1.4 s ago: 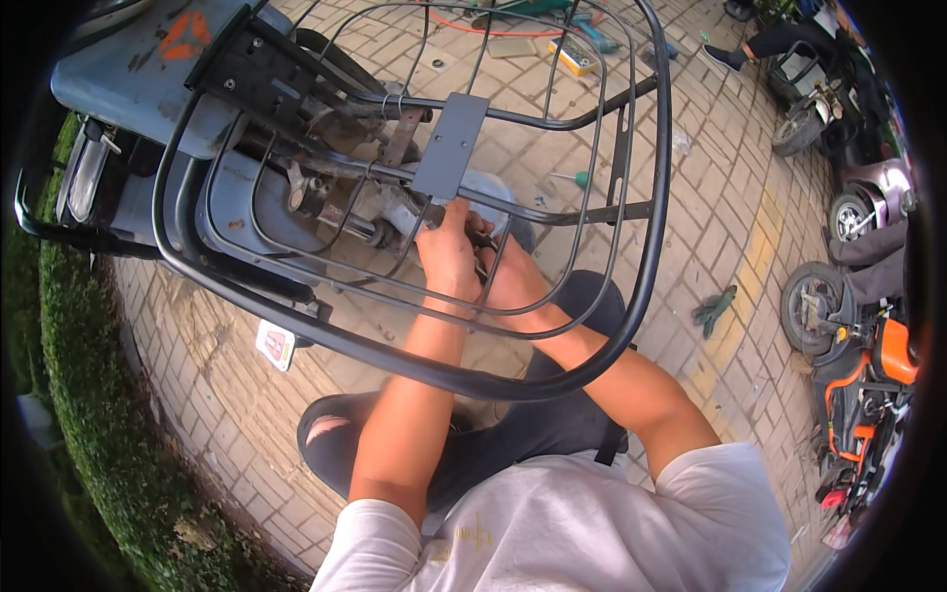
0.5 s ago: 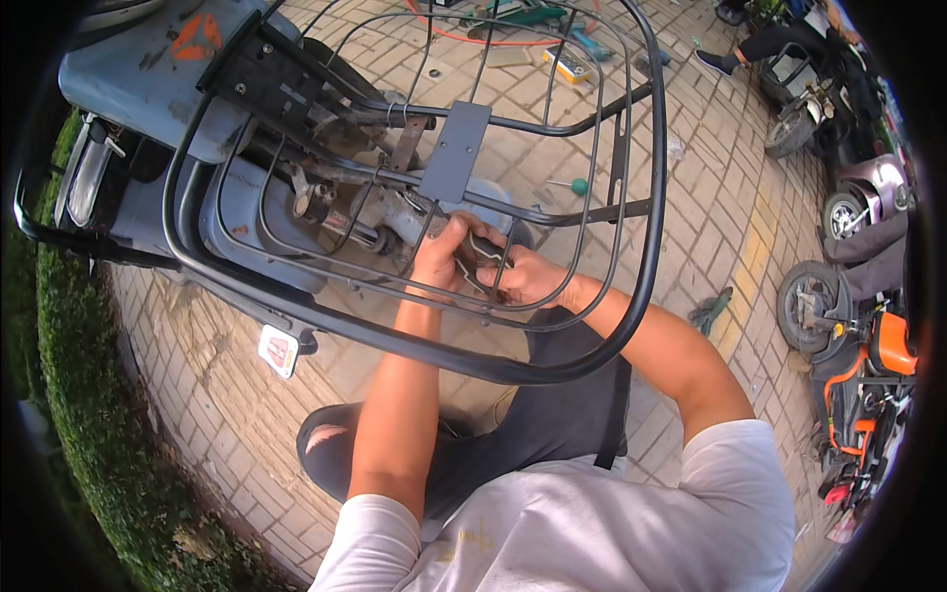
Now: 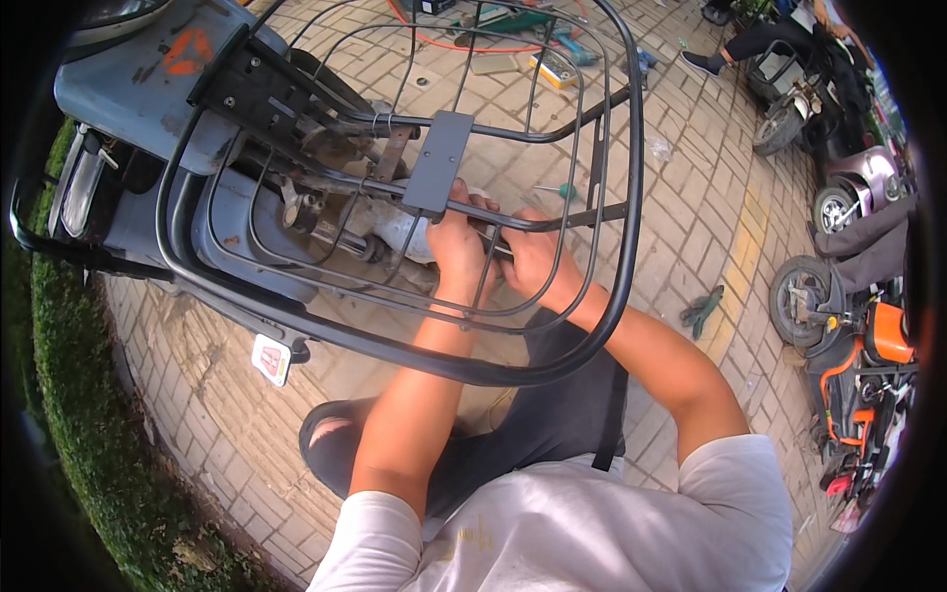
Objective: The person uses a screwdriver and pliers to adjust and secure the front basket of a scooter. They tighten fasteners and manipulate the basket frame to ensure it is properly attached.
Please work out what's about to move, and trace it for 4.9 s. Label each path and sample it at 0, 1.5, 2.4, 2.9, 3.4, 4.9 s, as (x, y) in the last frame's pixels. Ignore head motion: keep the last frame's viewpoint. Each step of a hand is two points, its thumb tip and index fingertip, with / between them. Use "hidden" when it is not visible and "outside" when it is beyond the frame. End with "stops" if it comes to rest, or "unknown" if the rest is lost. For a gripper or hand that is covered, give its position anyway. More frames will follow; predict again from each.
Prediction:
metal pliers with dark handles: (494, 246) (497, 248) (413, 295) (394, 291) (388, 306) (591, 381)
left hand: (459, 182)/(469, 194) (473, 212)/(479, 215) (417, 242)/(435, 251) (422, 224)/(433, 235) (443, 233)/(431, 253) (486, 352)/(478, 339)
right hand: (507, 259)/(508, 235) (506, 274)/(503, 260) (440, 317)/(410, 294) (417, 288)/(400, 267) (412, 304)/(392, 302) (555, 390)/(548, 395)

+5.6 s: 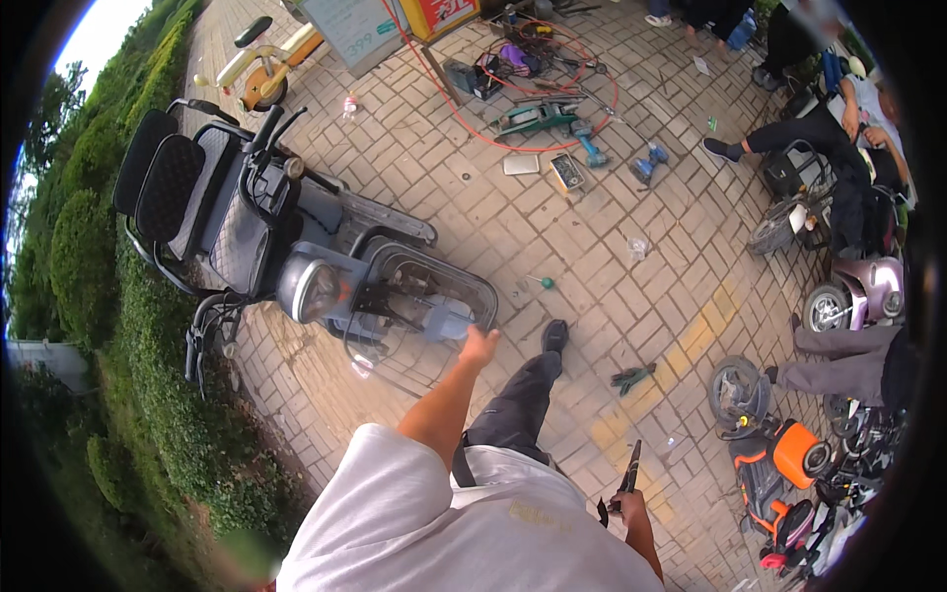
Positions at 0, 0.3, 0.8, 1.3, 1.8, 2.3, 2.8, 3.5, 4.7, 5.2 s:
metal pliers with dark handles: (629, 477) (678, 398) (580, 266) (574, 239) stops
green-handled screwdriver: (543, 281) (543, 281) (543, 281) (547, 286) (503, 241) (394, 312) (391, 316) (395, 309) (396, 316) (403, 305)
left hand: (496, 332)/(475, 327) (492, 337)/(475, 334) (495, 341)/(482, 337) (513, 315)/(498, 324) (501, 308)/(487, 309) (391, 311)/(390, 307) (389, 310)/(392, 304) (387, 315)/(391, 313) (369, 323)/(369, 324) (368, 323)/(367, 328)
right hand: (616, 495)/(616, 496) (677, 426)/(680, 426) (588, 277)/(595, 265) (555, 300)/(556, 287) (518, 262)/(514, 252) (406, 327)/(396, 304) (403, 327)/(392, 307) (399, 323)/(397, 305) (393, 323)/(389, 309) (401, 310)/(395, 296)

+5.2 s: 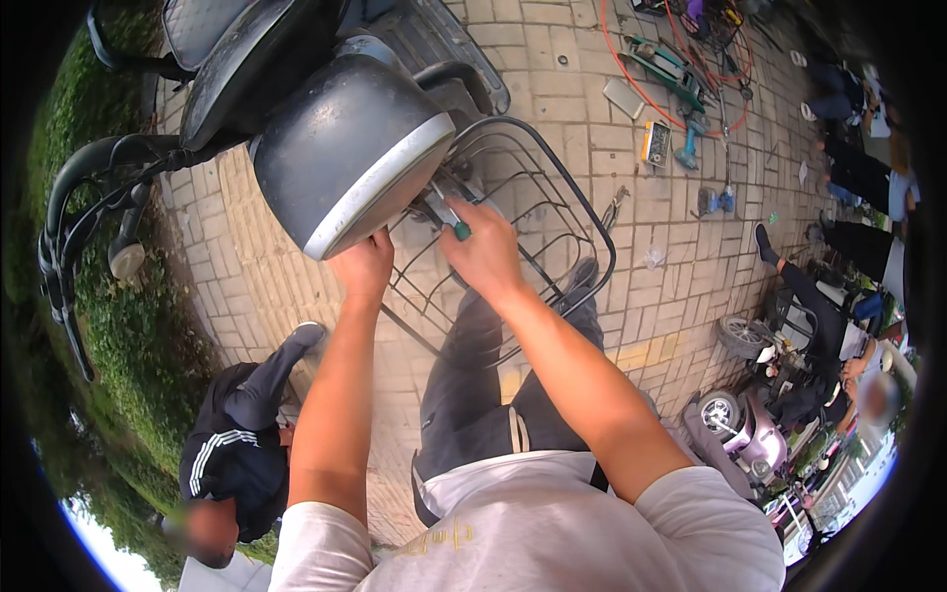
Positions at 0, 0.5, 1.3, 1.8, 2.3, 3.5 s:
green-handled screwdriver: (457, 223) (458, 214) (468, 203) (432, 192) (432, 210) (619, 200)
left hand: (378, 210)/(368, 209) (376, 205)/(367, 201) (378, 217)/(367, 207) (365, 208)/(354, 203) (358, 215)/(349, 216) (586, 257)/(554, 239)
right hand: (451, 229)/(450, 200) (451, 219)/(453, 191) (456, 209)/(457, 186) (442, 198)/(444, 188) (432, 222)/(431, 198) (591, 212)/(599, 216)

